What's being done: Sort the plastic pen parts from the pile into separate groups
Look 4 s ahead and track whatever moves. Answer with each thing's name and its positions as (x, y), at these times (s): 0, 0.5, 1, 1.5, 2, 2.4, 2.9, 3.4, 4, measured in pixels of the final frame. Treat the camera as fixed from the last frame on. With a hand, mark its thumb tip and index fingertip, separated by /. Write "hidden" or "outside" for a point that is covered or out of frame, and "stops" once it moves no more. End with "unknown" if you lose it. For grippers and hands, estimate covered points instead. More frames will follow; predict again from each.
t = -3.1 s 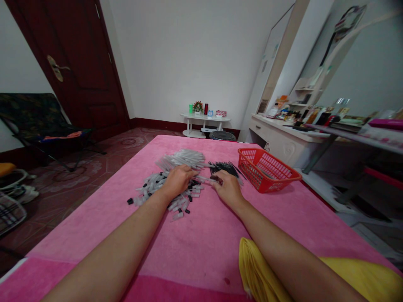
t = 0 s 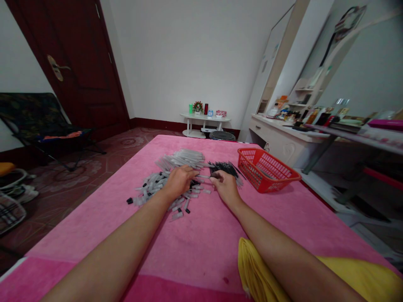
translucent pen barrel: (195, 174) (196, 175) (197, 175) (197, 175) (197, 175) (197, 175) (181, 164) (175, 159) (188, 165)
clear pen cap: hidden hidden hidden hidden hidden hidden hidden (207, 186) (210, 177)
left hand: (190, 178)/(200, 176) (191, 177)/(200, 177) (191, 177)/(200, 176) (192, 177)/(200, 176) (191, 177)/(200, 175) (191, 178)/(200, 176) (186, 167)/(191, 164) (186, 161)/(183, 160) (197, 164)/(193, 164)
right hand: (212, 179)/(211, 179) (212, 175)/(213, 183) (212, 173)/(213, 185) (212, 174)/(213, 183) (210, 177)/(212, 183) (209, 177)/(212, 186) (216, 177)/(216, 180) (207, 188)/(207, 186) (210, 179)/(209, 177)

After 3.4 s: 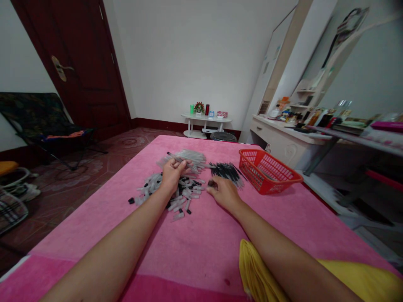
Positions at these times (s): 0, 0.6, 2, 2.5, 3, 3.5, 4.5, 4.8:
translucent pen barrel: (177, 159) (189, 166) (197, 171) (201, 171) (200, 171) (203, 170) (251, 158) hidden
clear pen cap: (208, 187) (211, 177) (214, 176) (216, 179) (215, 176) (215, 180) hidden hidden
left hand: (188, 161)/(185, 161) (198, 165)/(195, 165) (205, 169)/(200, 171) (207, 173)/(199, 172) (204, 169)/(199, 169) (208, 172)/(200, 171) (182, 175)/(185, 173) (183, 176)/(188, 175)
right hand: (208, 189)/(208, 187) (212, 180)/(210, 178) (215, 176)/(215, 176) (215, 179)/(218, 180) (216, 177)/(214, 177) (213, 177)/(217, 179) (246, 159)/(245, 160) (208, 191)/(200, 187)

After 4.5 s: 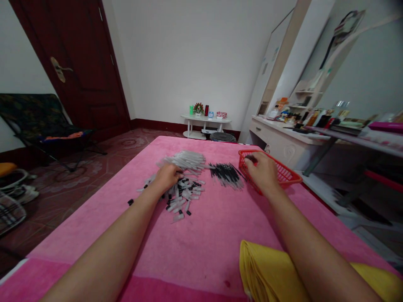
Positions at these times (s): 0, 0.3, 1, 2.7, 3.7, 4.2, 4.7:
translucent pen barrel: hidden hidden hidden (185, 169) (191, 171) (176, 168) (181, 169)
black pen refill: hidden hidden hidden (234, 172) (220, 170) hidden hidden
left hand: (182, 176)/(184, 174) (183, 177)/(188, 176) (183, 176)/(187, 175) (184, 173)/(190, 168) (187, 177)/(195, 172) (176, 168)/(179, 163) (183, 171)/(187, 166)
right hand: (246, 160)/(245, 161) (208, 193)/(200, 188) (191, 202)/(186, 203) (242, 177)/(238, 175) (231, 171)/(227, 169) (206, 194)/(202, 192) (200, 199)/(196, 198)

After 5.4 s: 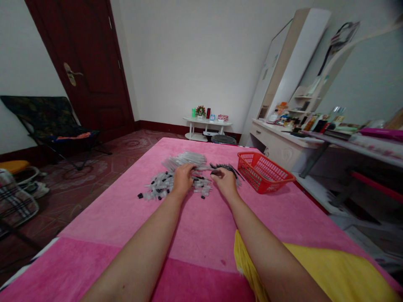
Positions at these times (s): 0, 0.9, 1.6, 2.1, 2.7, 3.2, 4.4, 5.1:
translucent pen barrel: (195, 169) (199, 171) (200, 170) (201, 171) (202, 171) (201, 170) (181, 159) (194, 167)
clear pen cap: hidden hidden hidden hidden hidden hidden (209, 180) (209, 171)
left hand: (192, 171)/(197, 168) (194, 176)/(201, 171) (192, 176)/(201, 171) (194, 176)/(202, 172) (194, 177)/(202, 172) (194, 177)/(202, 172) (189, 164)/(184, 159) (196, 164)/(192, 164)
right hand: (212, 176)/(211, 174) (213, 175)/(212, 172) (212, 172)/(212, 175) (213, 171)/(213, 178) (213, 171)/(213, 180) (212, 172)/(213, 178) (210, 184)/(205, 179) (210, 172)/(212, 169)

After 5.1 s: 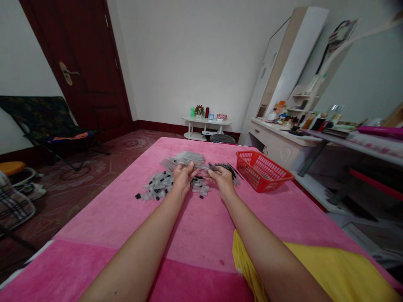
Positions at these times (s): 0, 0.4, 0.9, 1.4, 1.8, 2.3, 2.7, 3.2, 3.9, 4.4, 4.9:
translucent pen barrel: (192, 166) (196, 168) (200, 169) (243, 151) hidden hidden hidden hidden hidden hidden hidden
black pen refill: hidden hidden hidden hidden hidden hidden hidden hidden (227, 165) (216, 169) (216, 169)
left hand: (194, 163)/(190, 164) (197, 165)/(192, 165) (202, 167)/(194, 165) (185, 164)/(186, 160) (173, 173)/(176, 168) (179, 173)/(187, 167) (174, 174)/(178, 169) (169, 167)/(166, 164) (187, 167)/(192, 162) (187, 173)/(194, 168) (185, 174)/(194, 169)
right hand: (209, 171)/(210, 169) (209, 171)/(210, 169) (208, 174)/(209, 173) (246, 156)/(246, 158) (255, 159)/(256, 155) (220, 181)/(224, 178) (227, 181)/(227, 181) (228, 181)/(228, 181) (236, 167)/(232, 166) (228, 170)/(225, 169) (228, 169)/(226, 168)

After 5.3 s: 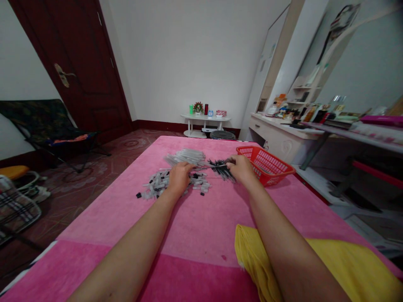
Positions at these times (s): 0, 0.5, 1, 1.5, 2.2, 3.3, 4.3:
translucent pen barrel: (193, 167) (194, 168) (182, 164) (192, 167) (198, 168) (202, 169) (202, 169)
left hand: (187, 173)/(196, 168) (188, 173)/(198, 167) (182, 166)/(186, 160) (189, 172)/(197, 167) (193, 173)/(201, 168) stops
right hand: (228, 164)/(225, 163) (218, 166)/(216, 165) (202, 194)/(199, 190) (205, 181)/(201, 180) (209, 171)/(209, 168) (209, 170)/(208, 173) (208, 169)/(208, 176)

